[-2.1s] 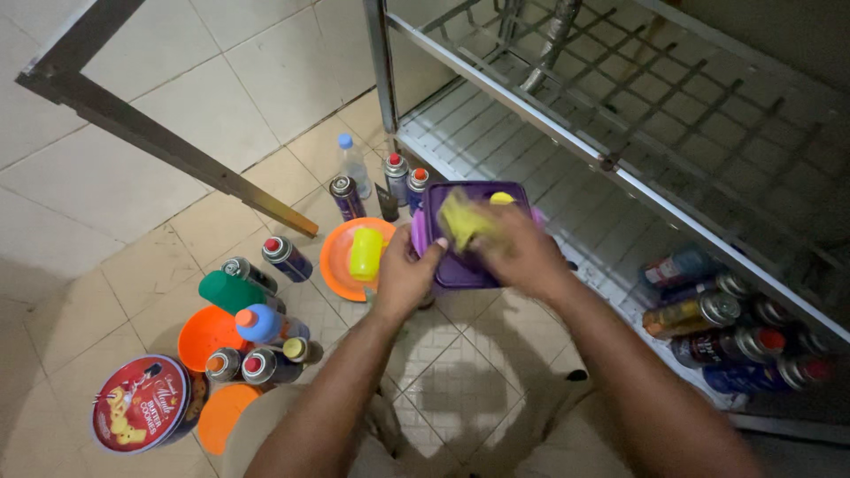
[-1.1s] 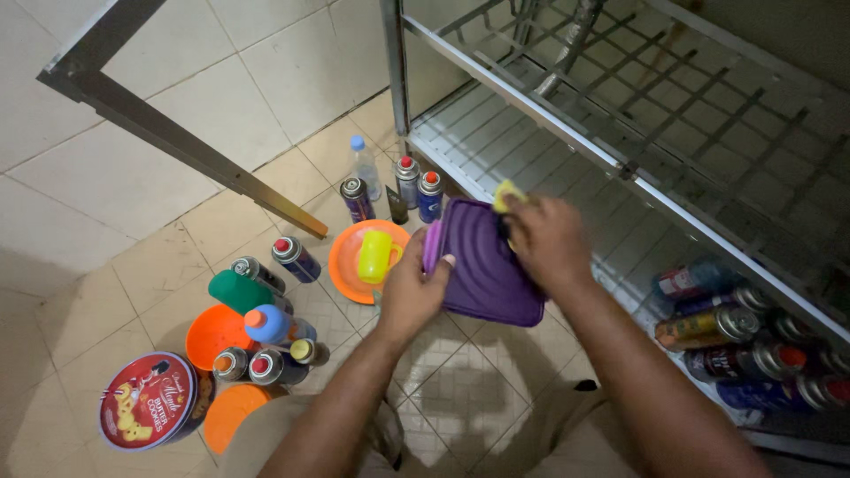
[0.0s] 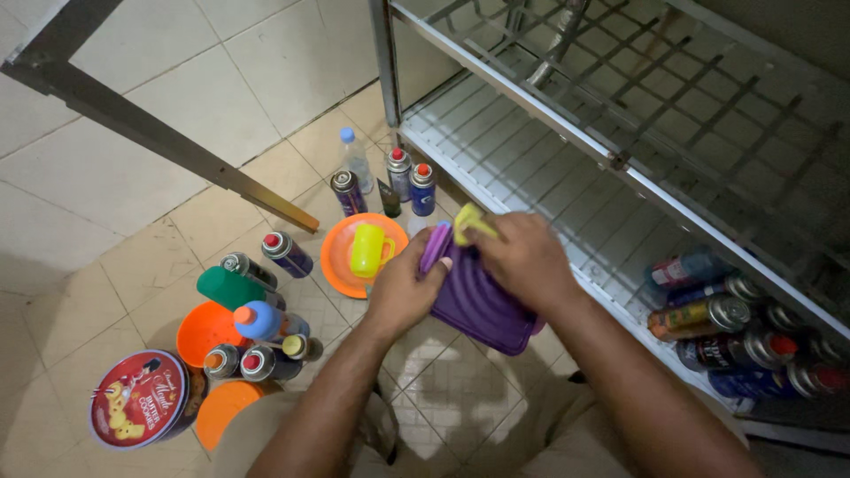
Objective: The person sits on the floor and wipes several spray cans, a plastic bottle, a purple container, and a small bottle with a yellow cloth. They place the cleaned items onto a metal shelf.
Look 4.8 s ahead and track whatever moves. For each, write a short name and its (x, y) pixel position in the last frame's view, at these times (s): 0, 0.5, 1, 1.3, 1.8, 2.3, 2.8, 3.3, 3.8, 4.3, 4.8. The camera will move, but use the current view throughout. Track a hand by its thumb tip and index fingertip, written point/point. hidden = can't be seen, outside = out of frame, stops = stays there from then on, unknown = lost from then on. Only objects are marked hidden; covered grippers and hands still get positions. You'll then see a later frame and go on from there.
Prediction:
purple lidded container: (481, 292) (475, 289) (465, 276) (435, 239) (471, 278) (444, 237) (451, 255) (462, 306) (457, 294) (447, 234) (441, 226)
yellow cloth: (469, 222) (470, 227) (458, 243) (458, 263) (487, 220) (427, 274) (498, 213) (513, 262) (512, 268) (506, 248) (501, 251)
left hand: (447, 261)/(436, 226) (445, 265)/(431, 228) (436, 259)/(419, 225) (394, 229)/(374, 204) (436, 260)/(418, 227) (402, 236)/(384, 212) (406, 240)/(393, 212) (424, 266)/(430, 236) (414, 251)/(399, 216) (486, 304)/(414, 225) (460, 299)/(430, 214)
right hand: (482, 253)/(467, 232) (474, 257)/(465, 244) (465, 276)/(451, 256) (475, 290)/(457, 276) (493, 243)/(485, 218) (445, 307)/(430, 283) (506, 230)/(502, 204) (495, 271)/(484, 240) (489, 271)/(473, 247) (485, 233)/(492, 219) (487, 226)/(493, 217)

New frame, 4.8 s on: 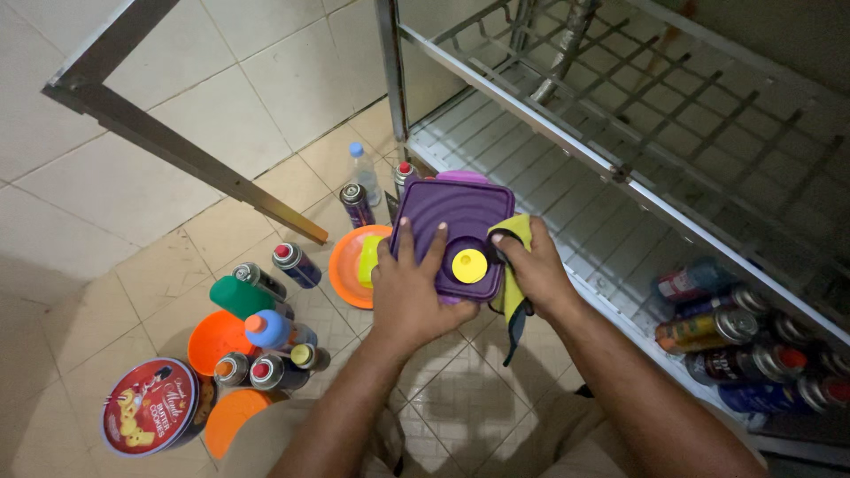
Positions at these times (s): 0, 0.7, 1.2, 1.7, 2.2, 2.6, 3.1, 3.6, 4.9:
purple lidded container: (453, 236) (448, 221) (467, 236) (457, 218) (464, 235) (462, 229) (470, 243) (439, 224) (474, 278)
yellow cloth: (511, 262) (484, 257) (531, 226) (475, 260) (513, 219) (488, 248) (532, 227) (464, 264) (539, 303)
left hand: (471, 309)/(443, 225) (444, 284)/(427, 210) (453, 297)/(445, 226) (446, 283)/(434, 215) (451, 295)/(444, 222) (443, 294)/(440, 219) (455, 305)/(451, 231) (437, 275)/(415, 215) (466, 361)/(455, 253)
right hand: (498, 237)/(504, 229) (493, 275)/(489, 219) (528, 224)/(536, 195) (491, 283)/(485, 255) (520, 240)/(517, 210) (500, 254)/(490, 237) (535, 223)/(533, 198) (476, 283)/(467, 250) (514, 248)/(509, 232)

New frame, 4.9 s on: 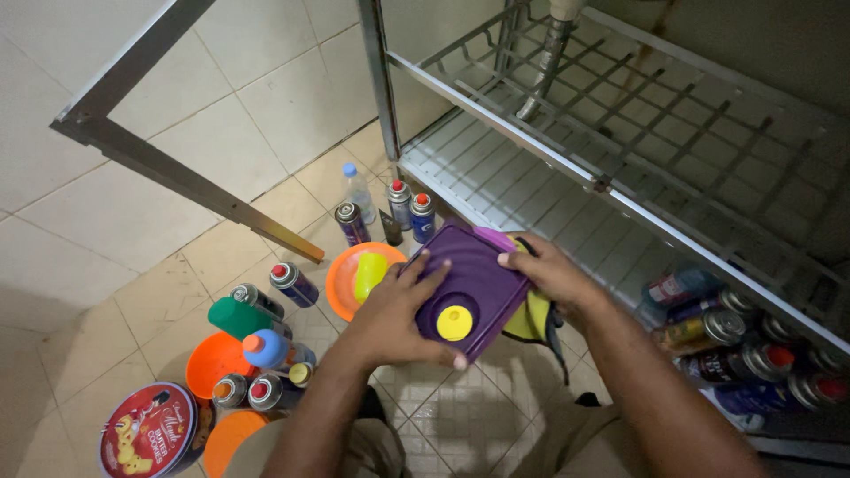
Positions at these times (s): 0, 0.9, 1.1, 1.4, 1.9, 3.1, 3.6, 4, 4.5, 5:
purple lidded container: (465, 291) (440, 252) (460, 264) (452, 260) (420, 242) (450, 266) (466, 231) (454, 235) (437, 235) (435, 239)
yellow cloth: (530, 313) (499, 303) (523, 283) (512, 282) (497, 250) (523, 292) (512, 291) (500, 297) (493, 304) (507, 241)
left hand: (459, 372)/(445, 267) (465, 313)/(470, 264) (468, 331)/(484, 284) (467, 322)/(478, 274) (441, 303)/(456, 257) (455, 324)/(489, 298) (462, 297)/(394, 230) (481, 310)/(388, 223) (462, 308)/(388, 226) (454, 315)/(402, 234)
right hand: (502, 261)/(498, 245) (520, 241)/(491, 235) (534, 236)/(510, 216) (514, 235)/(499, 226) (493, 254)/(497, 224) (497, 255)/(498, 251) (507, 242)/(510, 238) (492, 249)/(503, 249) (494, 251)/(495, 250) (504, 259)/(508, 230)

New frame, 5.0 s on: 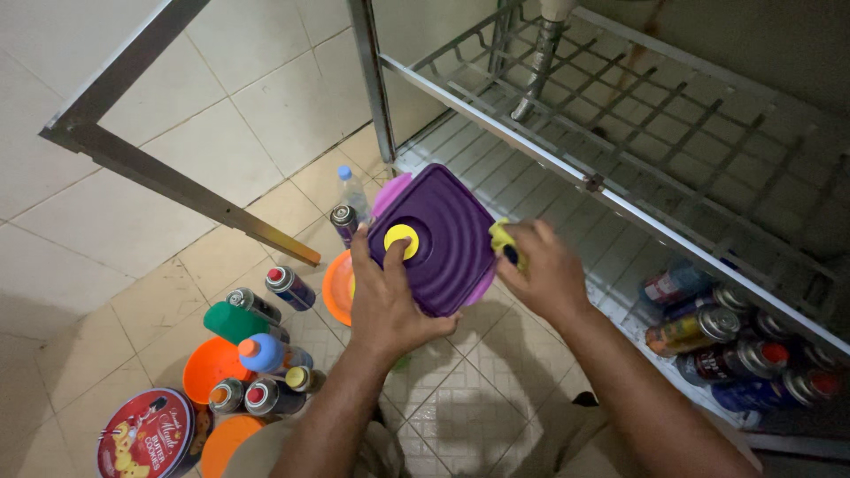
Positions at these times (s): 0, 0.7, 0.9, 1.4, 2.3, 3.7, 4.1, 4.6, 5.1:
purple lidded container: (432, 242) (440, 246) (444, 250) (452, 265) (472, 277) (485, 296) (474, 289) (474, 283) (481, 295)
yellow cloth: (503, 243) (495, 261) (463, 279) (478, 269) (474, 248) (489, 277) (511, 340) (527, 302) (480, 265)
left hand: (451, 317)/(398, 236) (453, 319)/(406, 244) (453, 320)/(411, 243) (455, 339)/(427, 252) (475, 351)/(450, 262) (483, 364)/(473, 278) (472, 362)/(470, 282) (479, 356)/(453, 267) (482, 364)/(464, 272)
right hand: (501, 261)/(504, 231) (495, 284)/(492, 255) (478, 309)/(465, 278) (492, 294)/(474, 265) (488, 284)/(474, 248) (489, 288)/(488, 262) (479, 300)/(486, 267) (511, 268)/(515, 237) (487, 283)/(481, 270)

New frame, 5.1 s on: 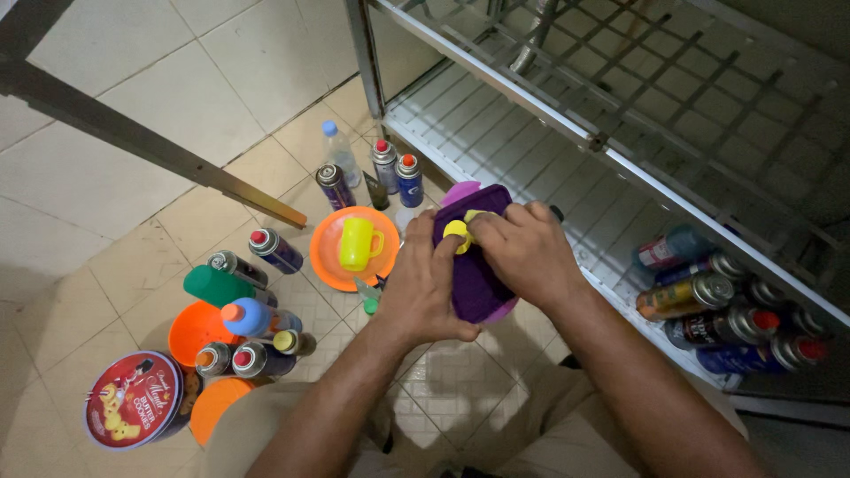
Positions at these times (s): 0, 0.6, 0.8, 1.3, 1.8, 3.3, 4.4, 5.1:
purple lidded container: (475, 256) (467, 245) (466, 241) (475, 252) (477, 259) (467, 234) (440, 213) (453, 218)
yellow cloth: (474, 224) (493, 273) (501, 287) (520, 262) (519, 270) (549, 273) (514, 222) (505, 178)
left hand: (475, 326)/(458, 232) (467, 315)/(460, 230) (474, 314)/(453, 224) (480, 326)/(448, 224) (482, 332)/(462, 234) (439, 308)/(433, 213) (433, 269)/(422, 208) (433, 270)/(426, 215)
right hand: (482, 244)/(476, 230) (471, 255)/(478, 226) (475, 254)/(479, 230) (512, 221)/(509, 193) (495, 228)/(490, 200) (516, 211)/(503, 192) (563, 185)/(577, 154) (508, 205)/(504, 180)

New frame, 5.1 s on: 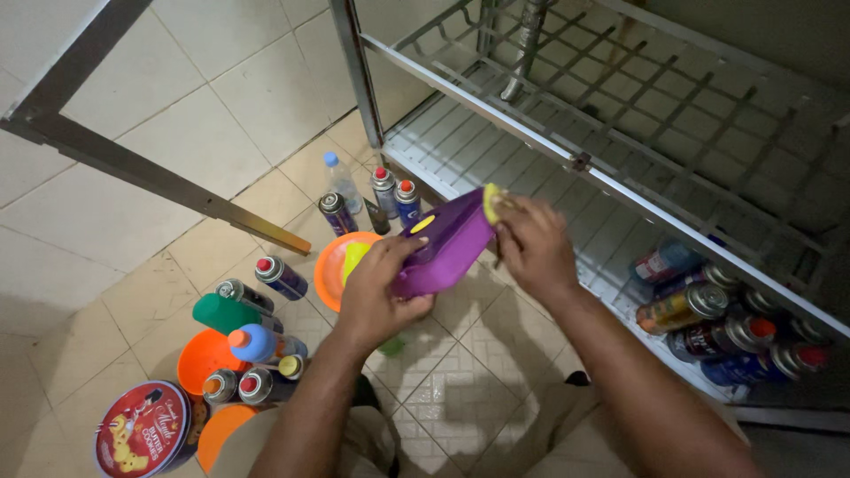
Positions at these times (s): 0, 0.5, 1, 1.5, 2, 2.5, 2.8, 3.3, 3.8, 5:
purple lidded container: (445, 243) (434, 237) (440, 239) (444, 245) (472, 267) (535, 227) (617, 211) (664, 182) (650, 101) (649, 103)
yellow cloth: (493, 203) (461, 247) (438, 264) (478, 234) (530, 283) (580, 281) (659, 285) (693, 267) (644, 249) (647, 229)
left hand: (428, 293)/(419, 241) (423, 284)/(407, 232) (428, 289)/(414, 238) (445, 302)/(447, 257) (468, 320)/(488, 294) (513, 290)/(510, 222) (562, 257)/(597, 219) (604, 217)/(635, 187) (601, 142)/(623, 108) (589, 128)/(585, 106)
right hand: (497, 229)/(492, 206) (466, 260)/(463, 242) (455, 283)/(446, 265) (486, 264)/(473, 240) (529, 219)/(517, 214) (595, 207)/(575, 194) (698, 182)/(657, 186) (787, 162)/(761, 167) (647, 185)/(667, 175) (638, 185)/(667, 157)

